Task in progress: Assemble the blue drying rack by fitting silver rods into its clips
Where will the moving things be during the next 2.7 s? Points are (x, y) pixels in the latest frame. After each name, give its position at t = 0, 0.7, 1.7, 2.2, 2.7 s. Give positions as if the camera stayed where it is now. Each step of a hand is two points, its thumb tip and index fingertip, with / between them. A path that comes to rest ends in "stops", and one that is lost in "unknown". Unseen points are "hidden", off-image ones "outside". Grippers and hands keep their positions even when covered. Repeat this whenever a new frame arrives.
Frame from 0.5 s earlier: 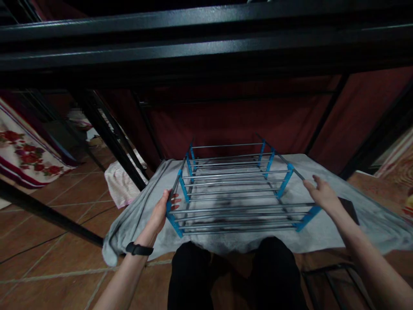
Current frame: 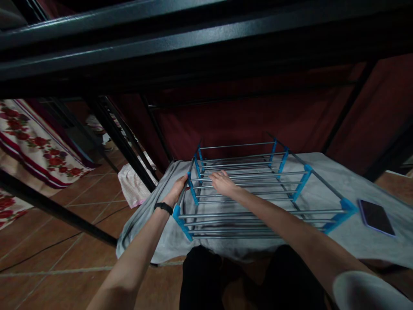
right hand: (213, 183)/(209, 180) (207, 180)/(203, 182) (205, 181)/(203, 182) (205, 181)/(203, 183) (234, 166)/(231, 158)

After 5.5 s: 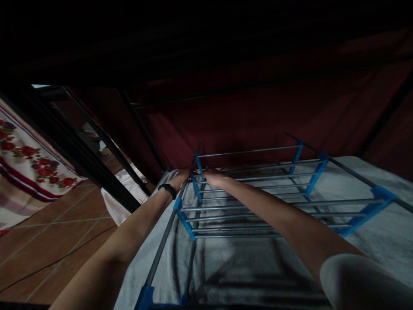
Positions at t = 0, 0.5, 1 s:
right hand: (207, 177)/(203, 179) (202, 178)/(197, 177) (195, 176)/(192, 177)

